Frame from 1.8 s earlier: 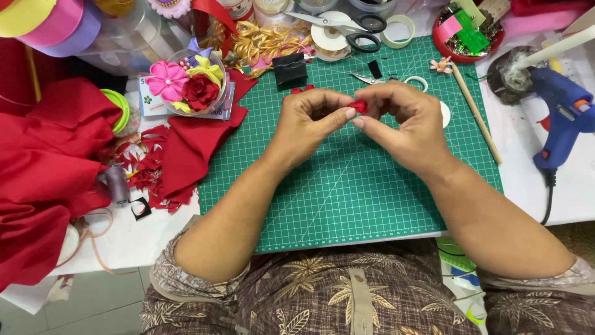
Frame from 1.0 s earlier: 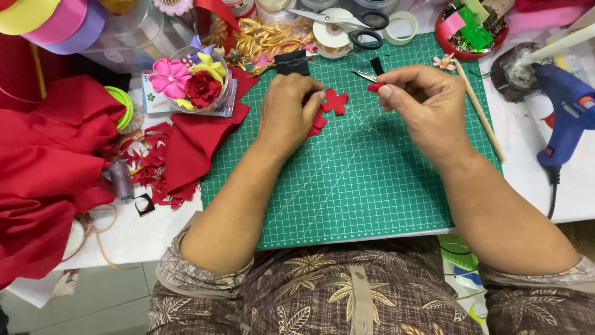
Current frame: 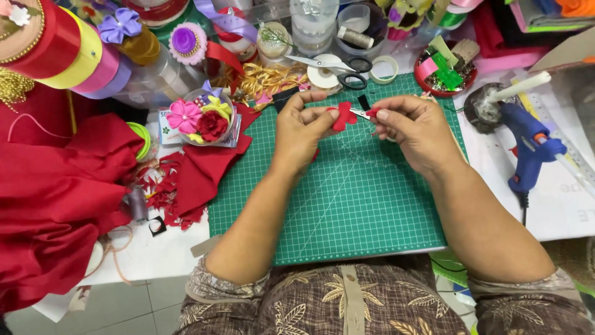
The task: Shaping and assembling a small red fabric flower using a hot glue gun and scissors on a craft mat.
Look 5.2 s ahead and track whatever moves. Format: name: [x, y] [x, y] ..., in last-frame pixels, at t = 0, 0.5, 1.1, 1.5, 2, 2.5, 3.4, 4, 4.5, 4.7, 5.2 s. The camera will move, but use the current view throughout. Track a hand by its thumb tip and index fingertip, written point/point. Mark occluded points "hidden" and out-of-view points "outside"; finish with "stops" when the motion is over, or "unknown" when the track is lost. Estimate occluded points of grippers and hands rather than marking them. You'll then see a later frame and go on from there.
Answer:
small red fabric flower bud: [372, 114] [372, 115] [361, 116] [367, 121] [357, 125] [355, 133] [354, 134] [353, 139] [355, 142] [349, 133] [353, 131]
red fabric petal cutout: [344, 115] [336, 114] [332, 120] [337, 127] [345, 132] [346, 131] [349, 137] [346, 142] [346, 138] [347, 135] [347, 131]
left hand: [337, 112]/[325, 96] [329, 111]/[314, 95] [327, 120]/[316, 100] [333, 126]/[323, 103] [339, 128]/[332, 105] [335, 127]/[331, 103] [341, 131]/[338, 107] [350, 130]/[338, 107] [353, 139]/[339, 109] [350, 134]/[339, 110] [348, 132]/[338, 109]
right hand: [379, 113]/[375, 106] [374, 116]/[374, 108] [365, 118]/[362, 113] [372, 121]/[370, 113] [361, 126]/[360, 118] [360, 132]/[357, 127] [358, 133]/[351, 129] [358, 138]/[346, 130] [363, 133]/[346, 127] [370, 125]/[360, 115] [359, 134]/[358, 114]

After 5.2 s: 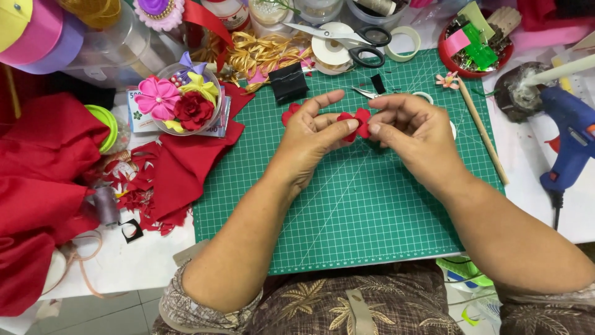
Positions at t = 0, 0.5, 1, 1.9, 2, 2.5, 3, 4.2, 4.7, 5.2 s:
left hand: [358, 126]/[343, 95] [365, 130]/[346, 95] [366, 130]/[347, 94] [366, 131]/[349, 94] [367, 131]/[350, 94] [366, 131]/[360, 110] [366, 132]/[357, 109] [365, 131]/[358, 117] [338, 113]/[351, 105] [350, 126]/[345, 102]
right hand: [371, 128]/[369, 104] [370, 132]/[369, 106] [372, 130]/[371, 105] [377, 125]/[364, 111] [377, 127]/[364, 113] [376, 131]/[363, 116] stops

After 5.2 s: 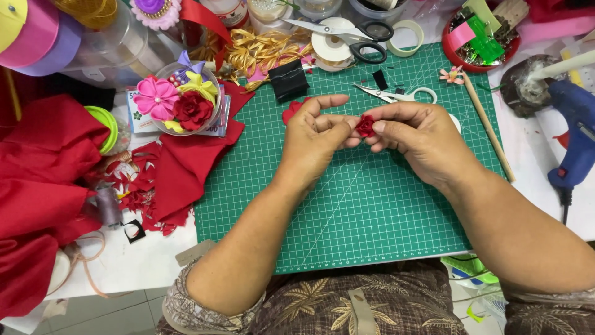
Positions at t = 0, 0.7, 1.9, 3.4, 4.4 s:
left hand: [351, 124]/[346, 99] [344, 116]/[346, 99] [365, 128]/[350, 99] [365, 127]/[350, 95] [367, 140]/[348, 84]
right hand: [373, 129]/[366, 116] [380, 116]/[365, 114] [381, 114]/[363, 114] [383, 119]/[367, 111] [366, 145]/[364, 120]

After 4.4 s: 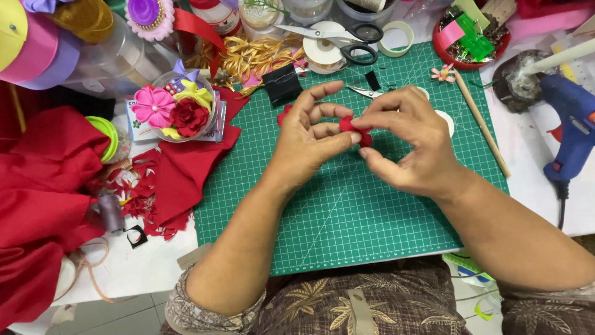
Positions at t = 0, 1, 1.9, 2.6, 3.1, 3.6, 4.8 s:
small red fabric flower bud: [361, 133] [353, 137] [349, 137] [362, 122] [358, 117] stops
blue hot glue gun: [574, 117] [574, 117] [574, 117] [574, 117] [574, 117] [574, 117] [433, 177]
left hand: [359, 141]/[339, 86] [345, 137]/[333, 84] [343, 140]/[332, 84] [342, 141]/[331, 86] [347, 134]/[330, 87] [351, 134]/[334, 90] [356, 136]/[343, 91]
right hand: [357, 145]/[353, 121] [361, 129]/[357, 125] [358, 132]/[354, 126] [369, 121]/[367, 116] [454, 130]/[456, 114] [538, 150]/[567, 150] [420, 194]/[429, 178]

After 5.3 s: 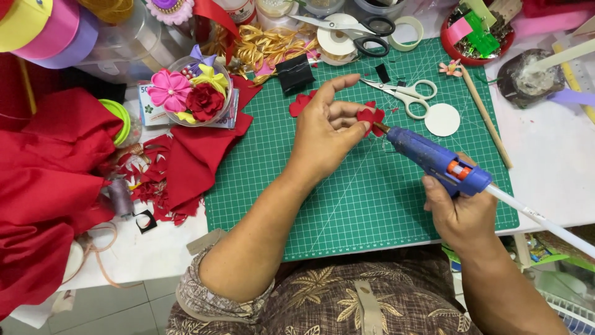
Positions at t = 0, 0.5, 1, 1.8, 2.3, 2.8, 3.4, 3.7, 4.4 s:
red fabric petal cutout: [371, 121] [371, 121] [371, 123] [374, 124] [374, 124] [362, 113] [342, 97] [339, 95] [337, 96]
blue hot glue gun: [440, 163] [439, 162] [440, 163] [440, 163] [442, 165] [543, 154] [586, 100] [569, 112] [569, 112]
left hand: [370, 123]/[358, 79] [370, 123]/[362, 80] [369, 126]/[361, 81] [368, 121]/[360, 81] [367, 122]/[361, 82] [357, 109]/[346, 76] [335, 94]/[319, 71] [333, 93]/[316, 70] [328, 96]/[313, 73]
right hand: [428, 181]/[447, 156] [427, 181]/[448, 153] [428, 180]/[438, 164] [427, 181]/[437, 170] [429, 181]/[438, 176] [523, 166]/[531, 158] [572, 119]/outside [565, 145]/[588, 147] [386, 109]/[378, 95]

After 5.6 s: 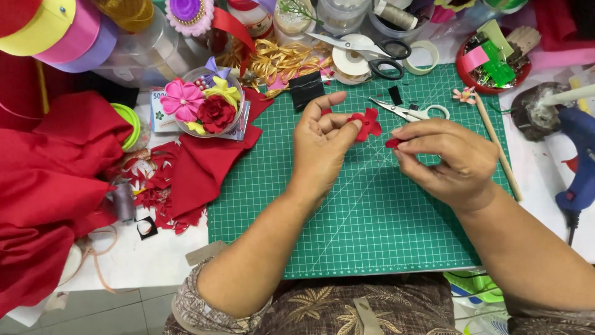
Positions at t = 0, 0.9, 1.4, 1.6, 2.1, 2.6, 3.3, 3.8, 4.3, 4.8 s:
small red fabric flower bud: [393, 143] [394, 135] [392, 137] [391, 136] [386, 139] [386, 140] stops
red fabric petal cutout: [365, 124] [379, 126] [379, 127] [379, 127] [378, 131] stops
left hand: [360, 121]/[345, 96] [371, 127]/[355, 100] [373, 128]/[355, 100] [374, 128]/[357, 99] [372, 130]/[360, 100] [373, 130]/[361, 100] [373, 131]/[363, 101] [369, 128]/[363, 100] [365, 136]/[361, 95] [366, 136]/[361, 96]
right hand: [391, 149]/[403, 148] [391, 138]/[409, 136] [390, 139]/[406, 136] [389, 137]/[403, 136] [388, 142]/[398, 140] [389, 140]/[398, 141] [387, 140]/[395, 140] [385, 139]/[394, 137] [385, 132]/[384, 138] [384, 133]/[383, 138]

